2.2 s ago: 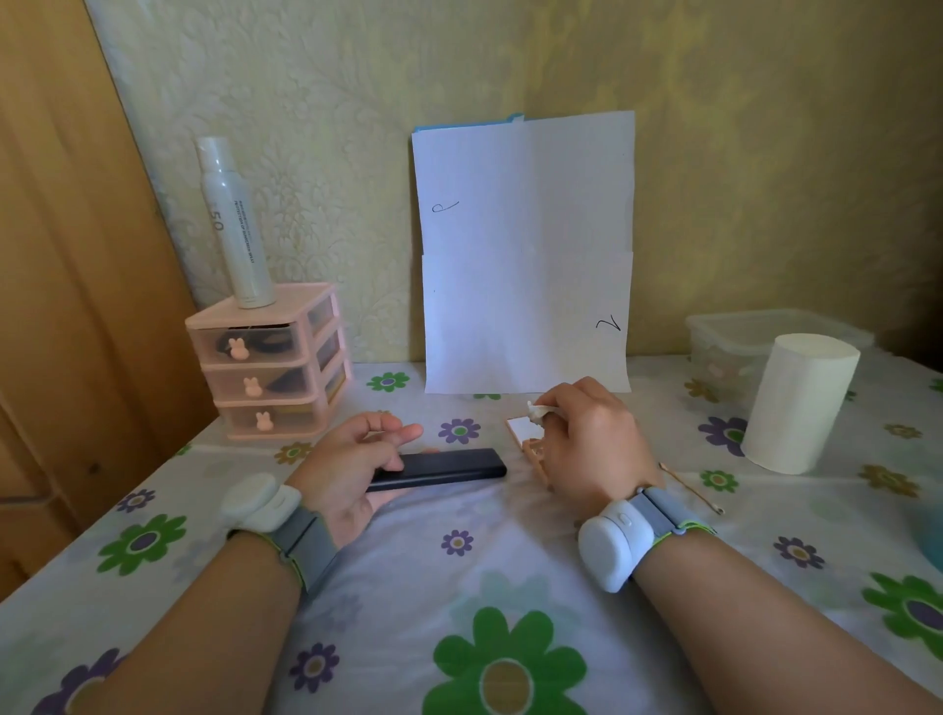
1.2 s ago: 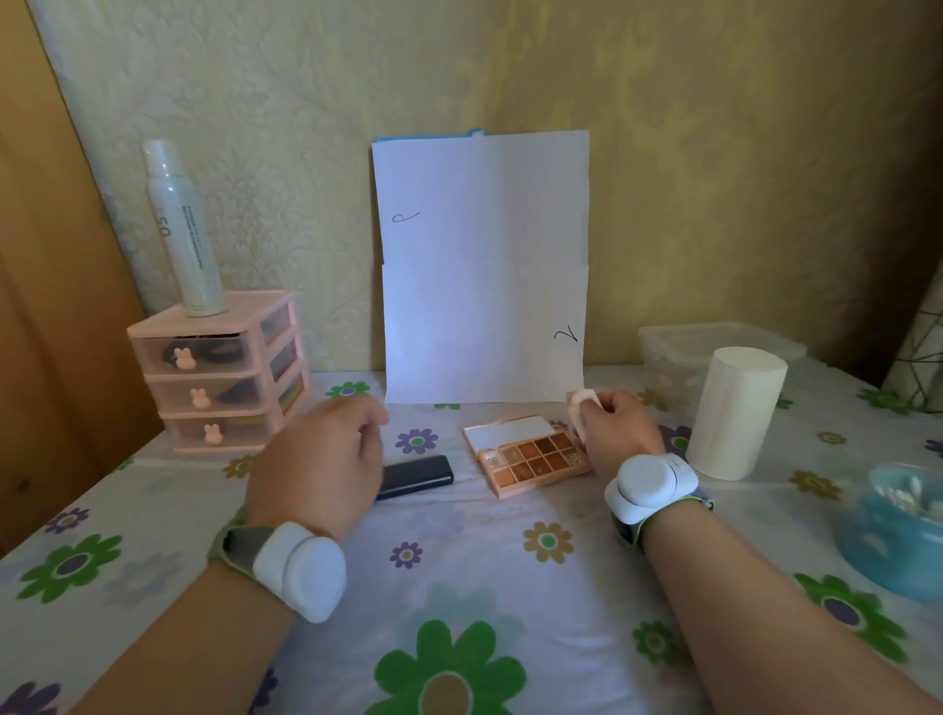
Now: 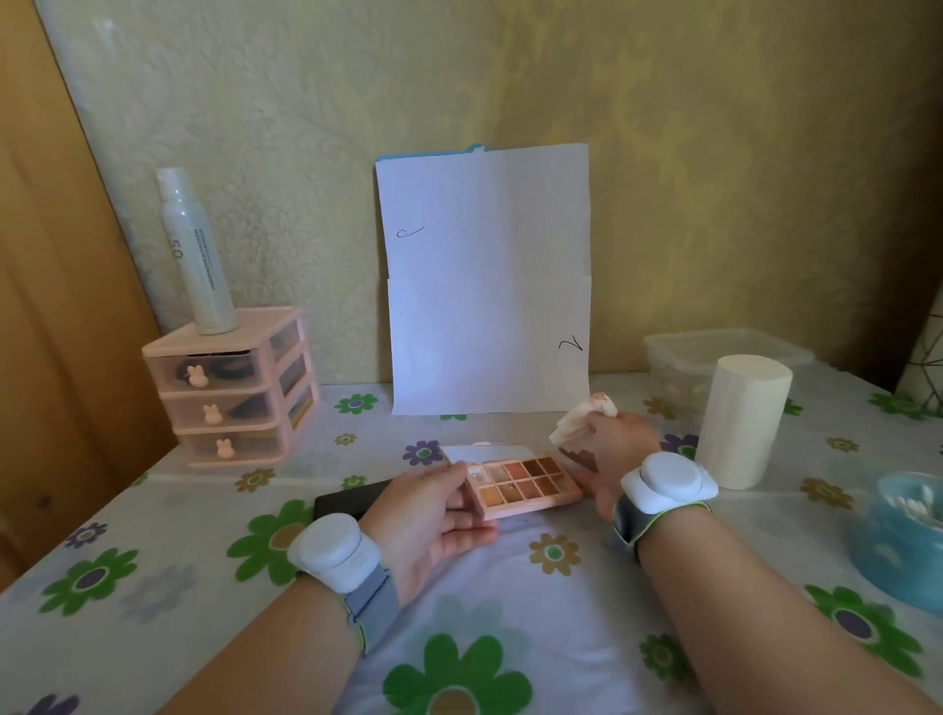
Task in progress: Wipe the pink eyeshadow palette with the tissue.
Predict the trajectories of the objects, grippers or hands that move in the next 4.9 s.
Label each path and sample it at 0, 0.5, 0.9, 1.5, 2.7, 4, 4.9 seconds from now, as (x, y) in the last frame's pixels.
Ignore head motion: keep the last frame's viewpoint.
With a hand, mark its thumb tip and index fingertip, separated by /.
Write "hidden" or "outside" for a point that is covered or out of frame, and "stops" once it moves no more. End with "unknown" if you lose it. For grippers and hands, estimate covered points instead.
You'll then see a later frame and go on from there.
pink eyeshadow palette: (516, 482) (482, 478) (480, 482) (476, 486) (460, 486) (453, 484) (452, 485)
crumpled white tissue: (582, 419) (556, 407) (485, 425) (459, 432) (440, 447) (437, 442) (446, 423)
left hand: (462, 466)/(487, 480) (433, 444)/(472, 454) (453, 454)/(469, 444) (447, 461)/(469, 432) (435, 458)/(457, 424) (426, 453)/(450, 428) (422, 451)/(453, 431)
right hand: (589, 425)/(582, 426) (566, 408)/(556, 411) (516, 419)/(502, 417) (486, 443)/(464, 438) (477, 460)/(435, 454) (470, 456)/(429, 449) (469, 454)/(449, 443)

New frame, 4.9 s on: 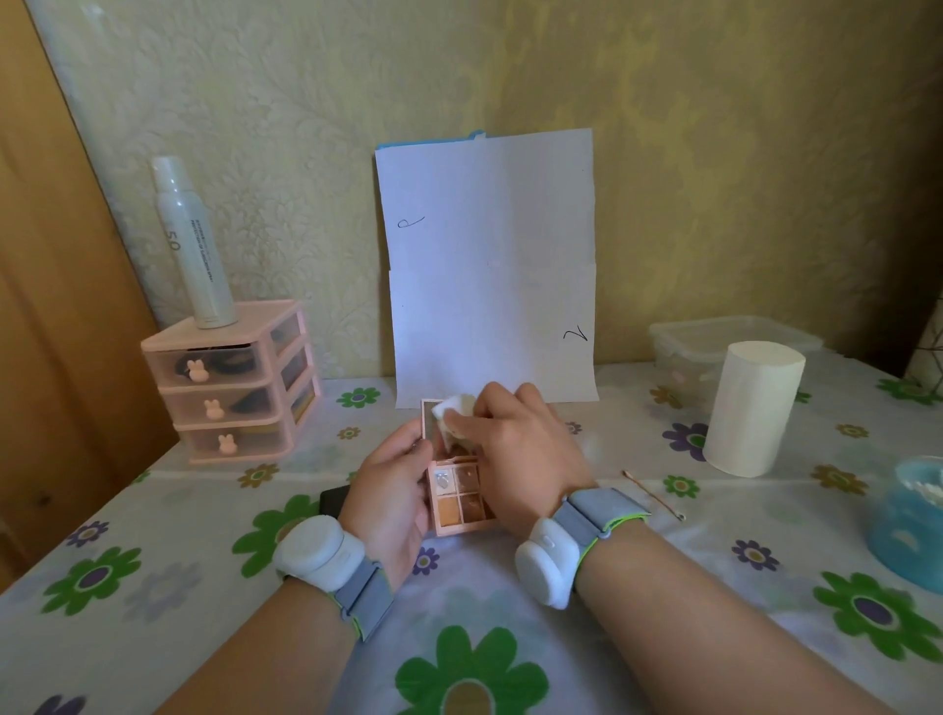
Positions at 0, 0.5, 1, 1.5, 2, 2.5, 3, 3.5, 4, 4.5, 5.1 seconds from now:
pink eyeshadow palette: (460, 478) (459, 479) (468, 470) (478, 470) (480, 468) (478, 464) (476, 468) (473, 469) (464, 471) (456, 475) (470, 473)
crumpled white tissue: (454, 414) (439, 433) (462, 423) (497, 414) (507, 411) (511, 409) (511, 408) (481, 417) (461, 417) (446, 421) (449, 434)
right hand: (479, 446)/(457, 435) (481, 445)/(431, 435) (488, 443)/(453, 430) (524, 433)/(481, 426) (534, 426)/(495, 416) (540, 436)/(501, 413) (542, 428)/(500, 419) (499, 430)/(470, 431) (485, 440)/(450, 431) (469, 446)/(435, 425) (479, 440)/(437, 434)

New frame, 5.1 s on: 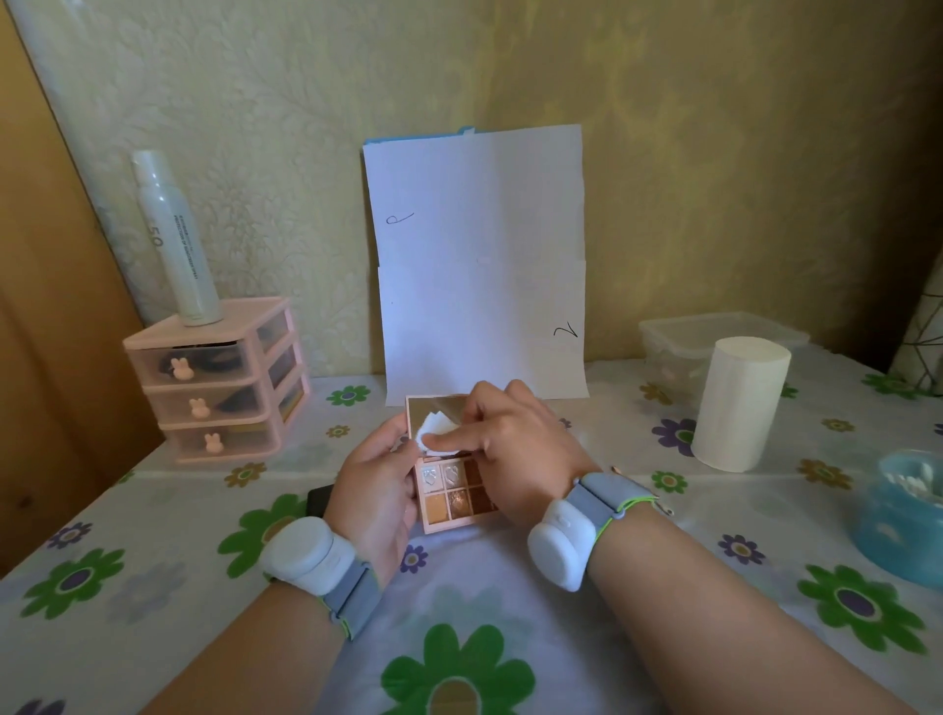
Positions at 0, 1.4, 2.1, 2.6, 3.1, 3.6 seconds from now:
pink eyeshadow palette: (458, 470) (454, 454) (445, 448) (452, 453) (465, 462) (502, 444)
crumpled white tissue: (436, 431) (487, 418) (555, 406) (573, 432) (617, 435) hidden
left hand: (421, 444)/(444, 415) (403, 439)/(427, 412) (392, 433)/(413, 407) (400, 444)/(419, 412) (410, 448)/(437, 426) (409, 448)/(434, 412)
right hand: (467, 436)/(425, 431) (525, 431)/(481, 409) (581, 408)/(554, 403) (610, 410)/(594, 428) (510, 374)/(498, 433) (533, 437)/(520, 427)

